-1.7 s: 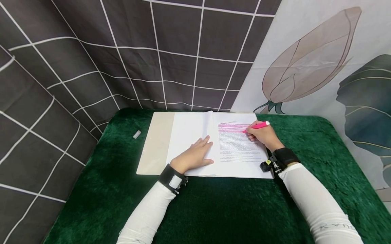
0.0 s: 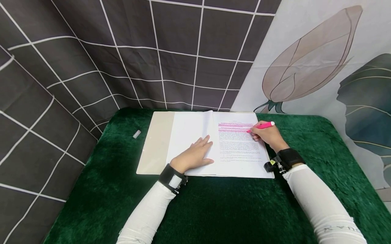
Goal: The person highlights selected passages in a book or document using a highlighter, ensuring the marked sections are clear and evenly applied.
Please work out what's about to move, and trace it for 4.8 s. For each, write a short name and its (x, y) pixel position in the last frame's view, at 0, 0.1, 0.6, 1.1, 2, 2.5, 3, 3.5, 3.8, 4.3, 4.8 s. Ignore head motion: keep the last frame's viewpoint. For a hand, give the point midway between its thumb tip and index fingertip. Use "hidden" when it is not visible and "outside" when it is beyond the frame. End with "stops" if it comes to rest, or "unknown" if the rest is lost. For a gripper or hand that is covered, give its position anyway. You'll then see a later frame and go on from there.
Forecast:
pink highlighter: (261, 127) (261, 127) (263, 127) (264, 127) (266, 127) (268, 128) (269, 128) (273, 128) (269, 126) (245, 122) (230, 125)
right hand: (255, 129) (255, 129) (256, 130) (257, 129) (259, 130) (261, 130) (262, 130) (264, 128) (260, 126) (238, 124) (226, 127)

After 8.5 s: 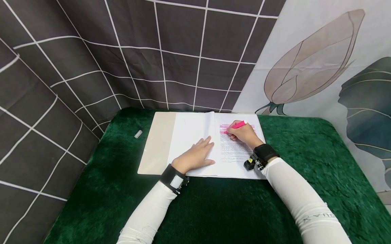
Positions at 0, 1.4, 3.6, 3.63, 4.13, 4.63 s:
pink highlighter: (236, 127) (239, 127) (244, 127) (244, 127) (246, 128) (248, 128)
right hand: (231, 131) (234, 131) (239, 131) (239, 131) (241, 131) (243, 131)

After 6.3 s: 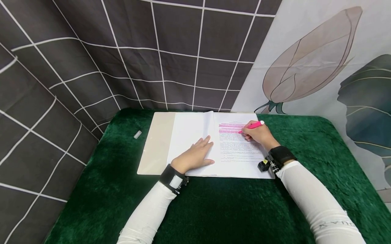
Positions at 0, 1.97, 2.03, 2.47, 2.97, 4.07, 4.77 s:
pink highlighter: (252, 127) (258, 127) (258, 127) (260, 127) (261, 128) (266, 128) (268, 128)
right hand: (247, 130) (252, 131) (252, 131) (254, 131) (256, 131) (260, 131) (262, 131)

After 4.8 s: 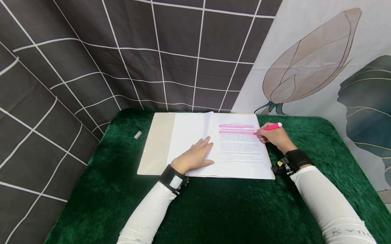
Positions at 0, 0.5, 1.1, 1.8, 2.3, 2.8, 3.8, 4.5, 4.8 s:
pink highlighter: (268, 129) (270, 129) (278, 129) (290, 140) (285, 142) stops
translucent highlighter cap: (137, 135) (137, 135) (137, 135) (137, 135) (137, 135) (137, 135) hidden hidden (150, 126)
right hand: (262, 131) (263, 131) (268, 127) (284, 136) (283, 136) (282, 138) stops

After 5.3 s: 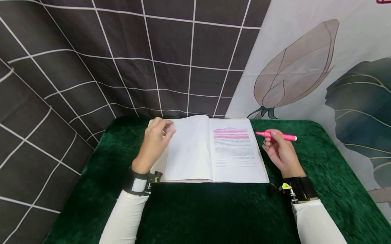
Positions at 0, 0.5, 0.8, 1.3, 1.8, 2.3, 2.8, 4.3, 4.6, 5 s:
pink highlighter: (277, 136) (263, 125) (261, 126) (252, 130) (246, 133) (244, 134) (244, 135) (254, 126) (271, 123) (280, 124)
translucent highlighter cap: (170, 127) (202, 129) (211, 132) (218, 136) (220, 137) (222, 138) (223, 138) (231, 135) (248, 130) (261, 132)
left hand: (176, 127) (208, 129) (218, 132) (224, 136) (226, 137) (228, 139) (227, 140) (231, 137) (222, 136) (204, 136)
right hand: (274, 131) (258, 123) (253, 124) (243, 129) (238, 132) (236, 133) (233, 135) (246, 127) (260, 123) (272, 123)

